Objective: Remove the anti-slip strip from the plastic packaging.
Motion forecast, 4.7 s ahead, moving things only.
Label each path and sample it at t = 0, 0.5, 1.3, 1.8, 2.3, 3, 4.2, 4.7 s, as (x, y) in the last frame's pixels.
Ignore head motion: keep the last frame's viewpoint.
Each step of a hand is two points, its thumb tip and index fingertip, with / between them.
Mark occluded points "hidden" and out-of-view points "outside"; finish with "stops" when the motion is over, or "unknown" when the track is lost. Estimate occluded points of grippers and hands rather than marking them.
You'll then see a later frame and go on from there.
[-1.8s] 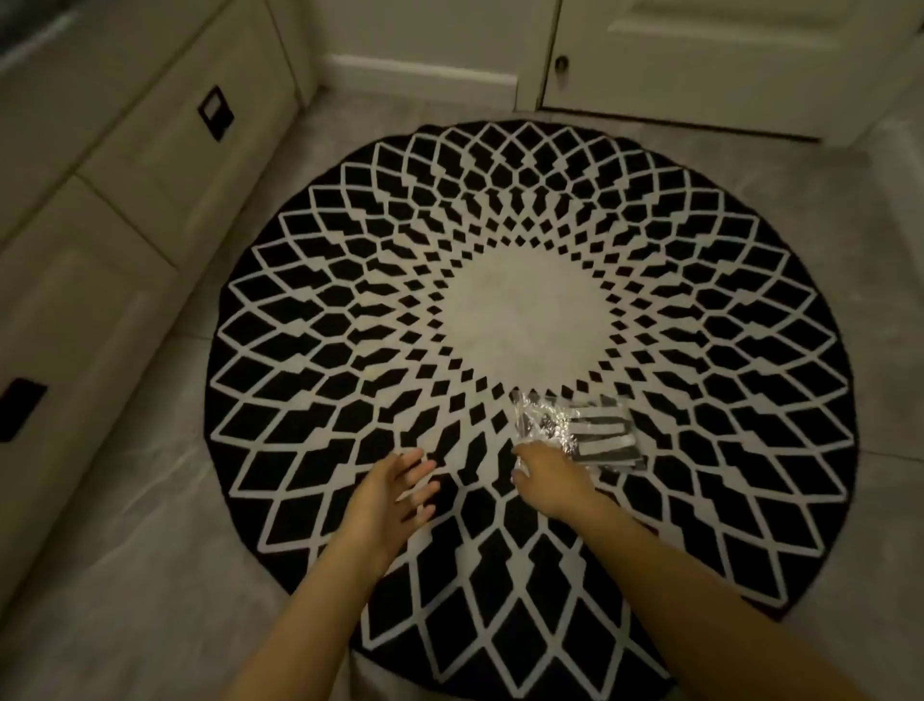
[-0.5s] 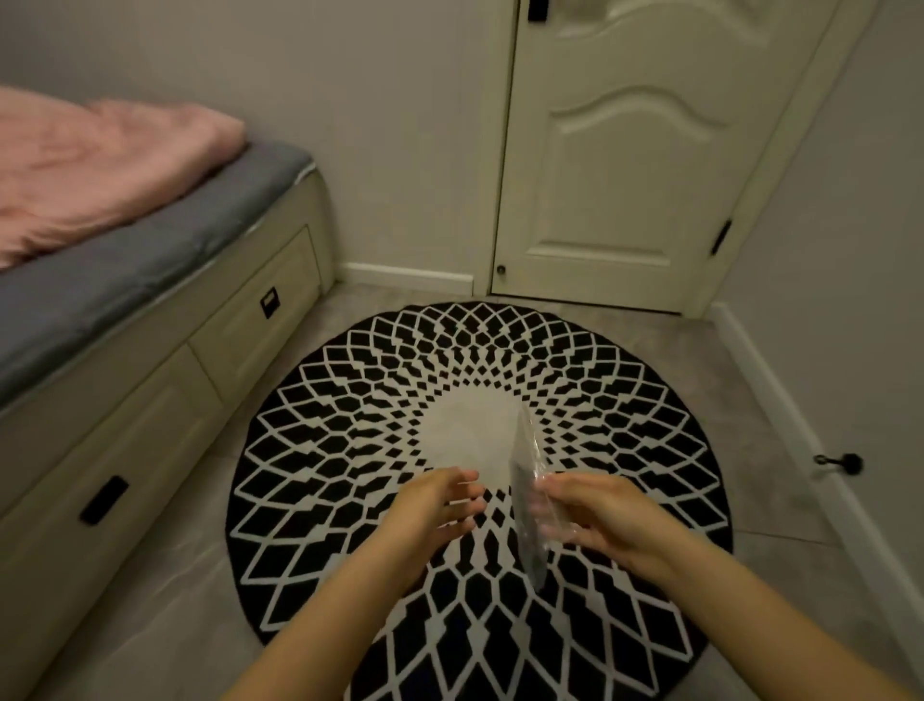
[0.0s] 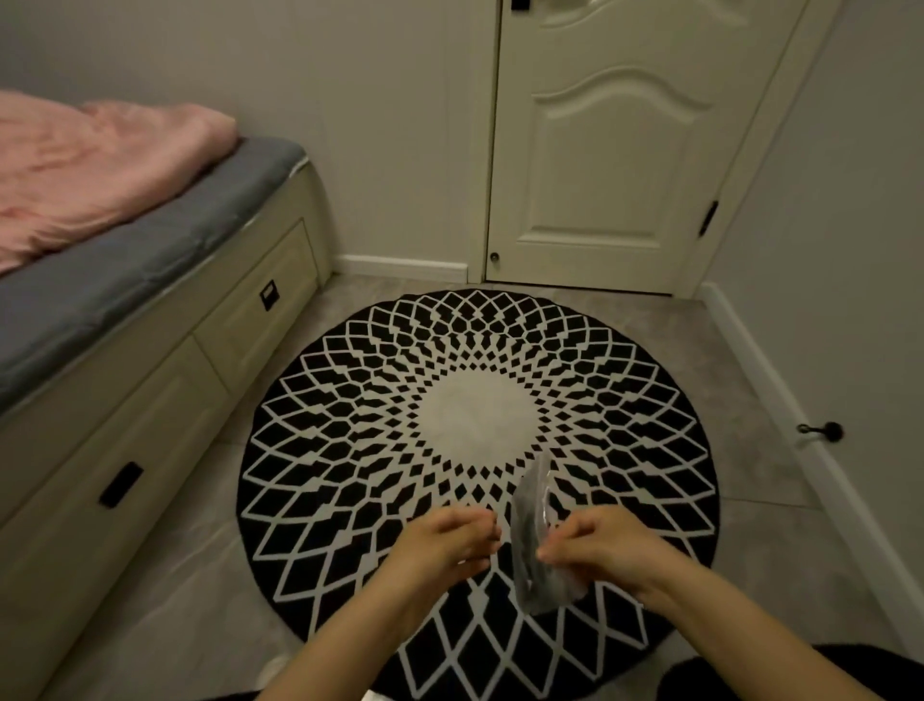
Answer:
clear plastic bag of strips: (540, 542) (475, 555) (491, 565) (493, 566) (517, 605) (517, 587) (487, 579) (484, 581)
left hand: (492, 520)/(498, 518) (501, 562)/(511, 568) (481, 533)/(493, 538) (492, 555)/(504, 557) (509, 550)/(523, 574) (497, 534)/(507, 552) (441, 519)/(432, 542) (458, 523)/(466, 516)
right hand: (532, 557)/(536, 549) (500, 614)/(512, 605) (513, 561)/(513, 576) (494, 573)/(519, 598) (510, 569)/(502, 600) (516, 530)/(499, 555) (534, 542)/(521, 539) (527, 544)/(520, 549)

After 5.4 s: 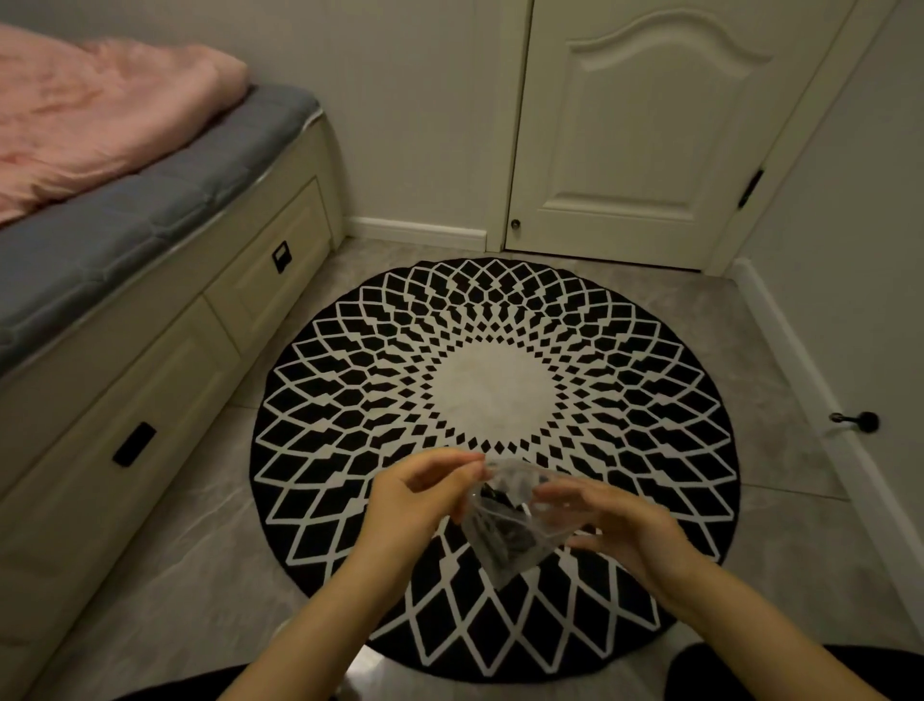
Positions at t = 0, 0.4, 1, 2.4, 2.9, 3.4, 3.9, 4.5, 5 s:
clear plastic bag of strips: (511, 520) (496, 526) (536, 559) (561, 510) (518, 460) (520, 483) (521, 507) (517, 510) (525, 522)
left hand: (476, 469)/(485, 458) (472, 456)/(484, 444) (533, 497)/(548, 458) (481, 482)/(487, 481) (458, 496)/(459, 438) (463, 462)/(477, 459) (490, 503)/(490, 488) (481, 497)/(490, 483) (489, 513)/(504, 513)
right hand: (574, 483)/(533, 494) (558, 492)/(529, 515) (541, 471)/(477, 483) unknown

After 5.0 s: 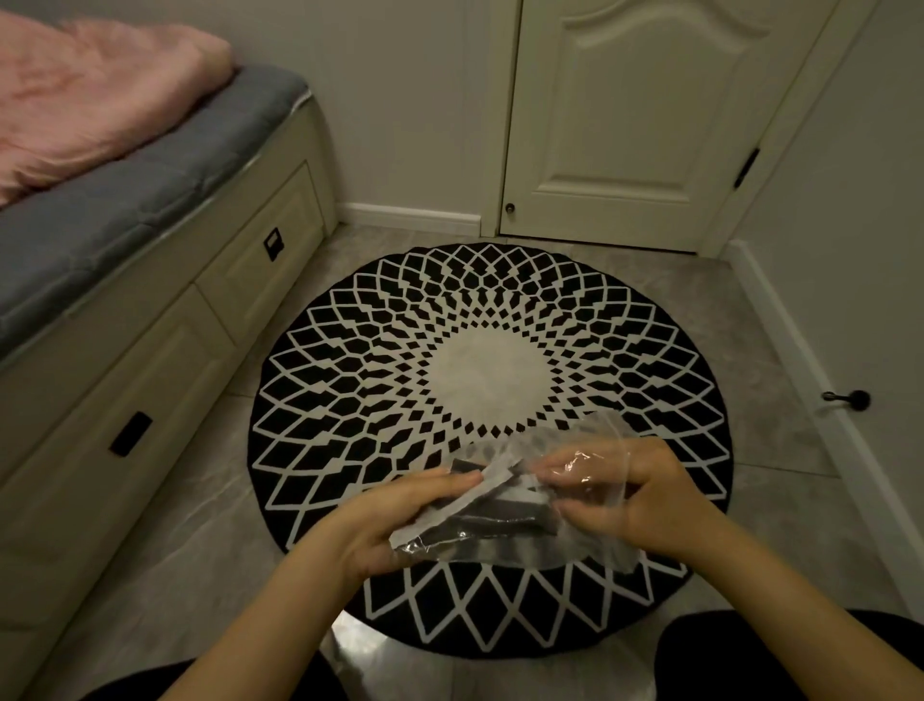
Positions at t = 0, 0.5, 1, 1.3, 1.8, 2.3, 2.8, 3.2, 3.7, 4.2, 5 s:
clear plastic bag of strips: (517, 499) (523, 489) (530, 476) (534, 475) (526, 473) (529, 472) (539, 465) (522, 442) (483, 430) (466, 488) (473, 562)
black anti-slip strip: hidden hidden hidden hidden hidden hidden (577, 427) (540, 427) (627, 357) (495, 396) (455, 475)
bunch of black and white anti-slip strips: hidden hidden hidden hidden hidden hidden hidden hidden (621, 384) (481, 414) (452, 489)
left hand: (482, 490)/(497, 491) (469, 464)/(488, 479) (488, 498)/(501, 458) (461, 442)/(493, 459) (469, 443)/(485, 447) (462, 445)/(483, 455) (453, 442)/(501, 453) (471, 460)/(496, 463) (433, 456)/(460, 452) (441, 478)/(458, 473) (448, 506)/(452, 508)
right hand: (544, 501)/(531, 452) (552, 489)/(535, 446) (563, 474)/(554, 446) (565, 467)/(553, 444) (566, 463)/(554, 446) (574, 459)/(565, 430) (595, 427)/(584, 406) (578, 415)/(562, 398) (674, 358)/(677, 332) (524, 434)/(531, 421) (491, 483)/(491, 466)

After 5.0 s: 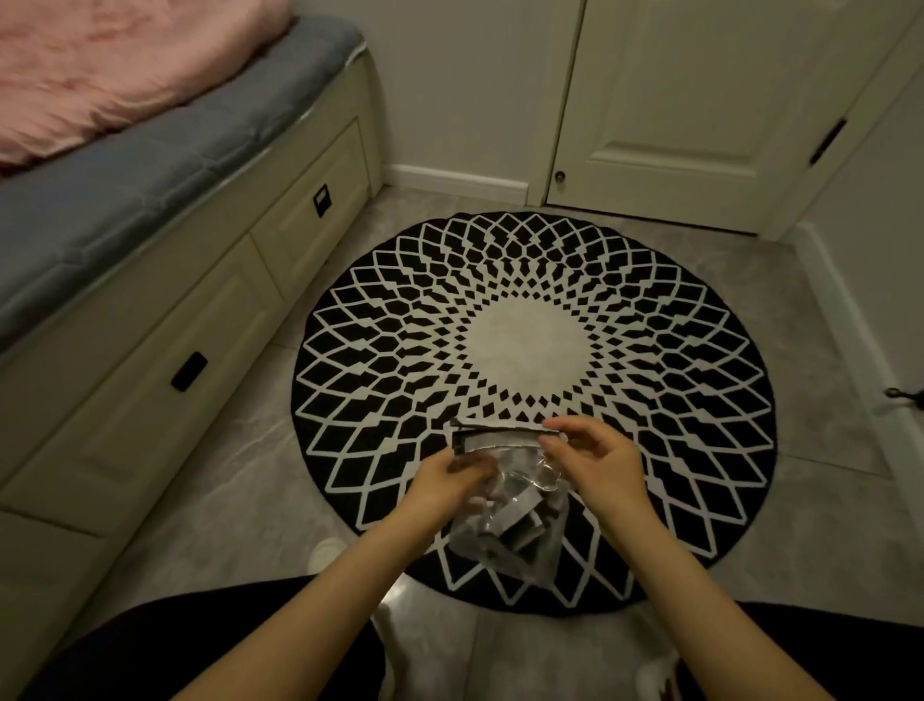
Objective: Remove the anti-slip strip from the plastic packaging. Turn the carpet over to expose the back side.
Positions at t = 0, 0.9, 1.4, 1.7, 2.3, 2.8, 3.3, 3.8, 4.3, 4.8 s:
clear plastic bag of strips: (510, 517) (515, 621) stops
round black and white patterned carpet: (527, 347) (527, 347) (527, 347) (527, 347) (528, 342) (526, 343) (528, 344) (545, 374) (535, 368) (527, 367)
black anti-slip strip: (505, 428) (537, 485) (500, 512) (435, 508) (417, 567) (412, 564) (396, 535) (337, 404) (375, 364) (420, 371)
bunch of black and white anti-slip strips: (501, 441) (534, 498) (497, 518) (437, 513) (421, 573) (416, 569) (400, 538) (344, 410) (378, 368) (421, 374)
left hand: (493, 458)/(496, 461) (534, 516)/(519, 426) (523, 524)/(516, 525) (453, 518)/(455, 524) (427, 545)/(421, 557) (420, 533)/(419, 533) (410, 511)/(404, 506) (360, 397)/(370, 369) (391, 349)/(392, 337) (434, 362)/(428, 352)
right hand: (541, 438)/(542, 422) (562, 481)/(559, 468) (544, 479)/(541, 464) (593, 500)/(588, 500) (592, 582)/(614, 599) (616, 561)/(619, 567) (651, 522)/(653, 525) (734, 435)/(748, 433) (674, 360)/(681, 354) (627, 359)/(617, 362)

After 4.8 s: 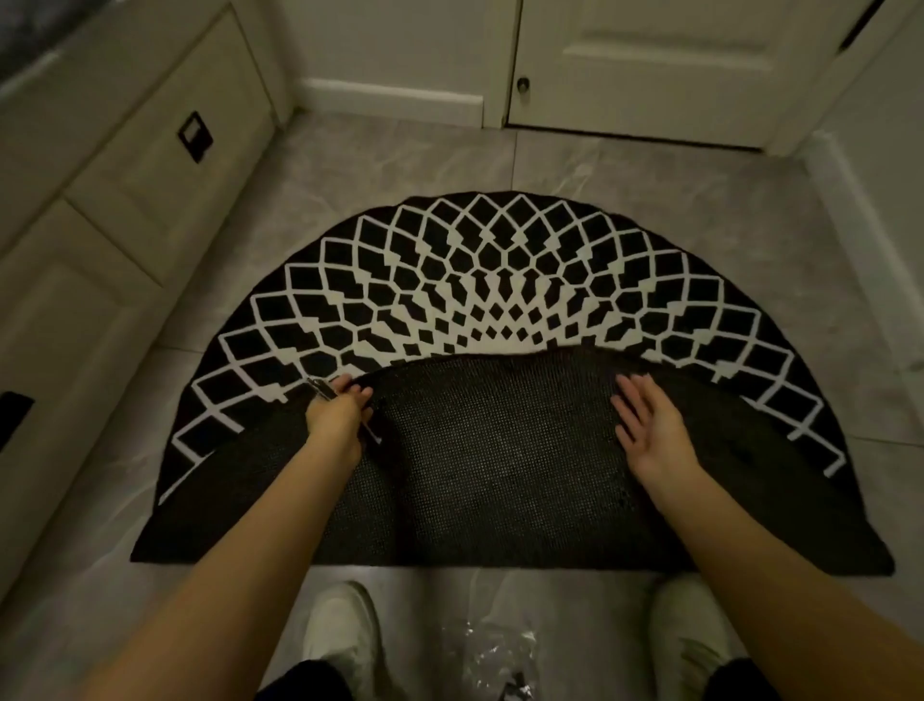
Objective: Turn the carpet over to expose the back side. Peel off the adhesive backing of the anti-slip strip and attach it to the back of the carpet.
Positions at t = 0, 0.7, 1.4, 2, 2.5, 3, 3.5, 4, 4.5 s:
black anti-slip strip: (344, 409) (434, 470) (614, 621) (599, 566) (615, 574) (603, 580) (628, 504) (633, 536) (600, 476)
bunch of black and white anti-slip strips: (346, 413) (434, 476) (525, 575) (522, 531) (530, 542) (547, 537) (455, 447) (503, 591) (483, 554)
left hand: (363, 395)/(355, 376) (442, 417)/(449, 430) (613, 553)/(620, 510) (595, 501)/(615, 477) (602, 503)/(625, 478) (613, 520)/(639, 508) (515, 411)/(549, 407) (642, 523)/(648, 541) (564, 467)/(573, 492)
right hand: (639, 373)/(623, 372) (646, 358)/(613, 351) (762, 430)/(758, 406) (606, 480)/(591, 457) (620, 479)/(610, 457) (618, 484)/(618, 477) (667, 472)/(648, 463) (631, 513)/(624, 513) (675, 484)/(660, 480)

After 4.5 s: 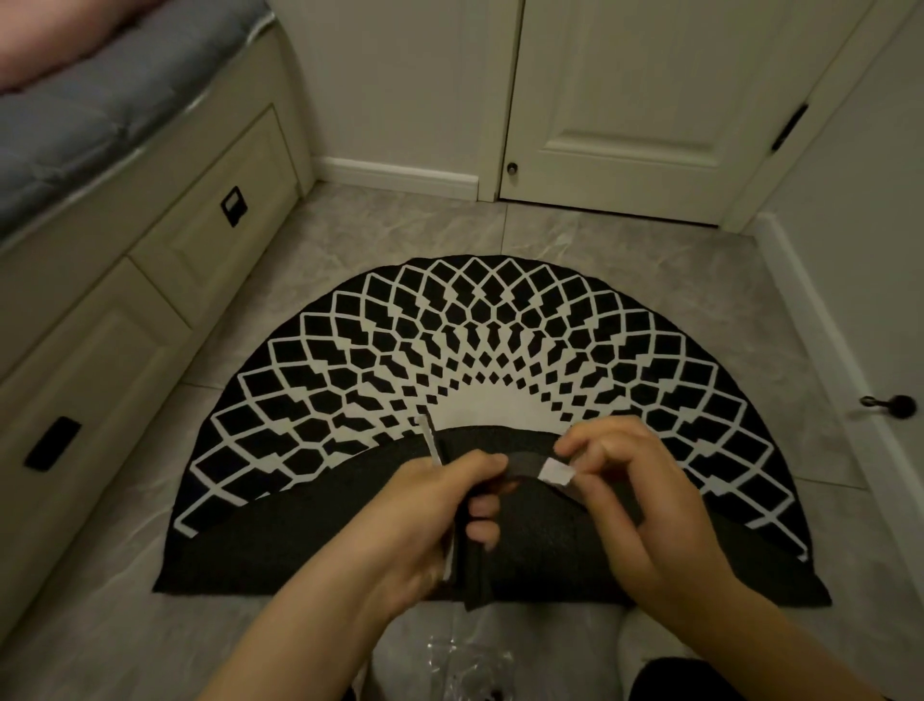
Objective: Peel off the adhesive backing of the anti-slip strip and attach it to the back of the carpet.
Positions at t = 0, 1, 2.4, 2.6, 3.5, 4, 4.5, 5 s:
black anti-slip strip: (531, 467) (516, 408) (522, 462) (489, 449) (431, 434) (438, 440) stops
bunch of black and white anti-slip strips: (456, 520) (419, 407) (415, 439) (382, 408) (391, 445) (423, 471) stops
white backing paper: (557, 473) (626, 393) (642, 500) (629, 487) (487, 428) (484, 441) (480, 454) hidden
left hand: (512, 463)/(517, 480) (453, 399)/(460, 415) (453, 432)/(462, 438) (403, 406)/(404, 414) (393, 438)/(396, 423) (405, 464)/(424, 433) stops
right hand: (574, 469)/(562, 465) (693, 372)/(676, 330) (576, 459)/(573, 476) (561, 454)/(563, 465) (451, 426)/(465, 429) (445, 434)/(459, 438) (436, 437)/(434, 443) (456, 435)/(472, 441)

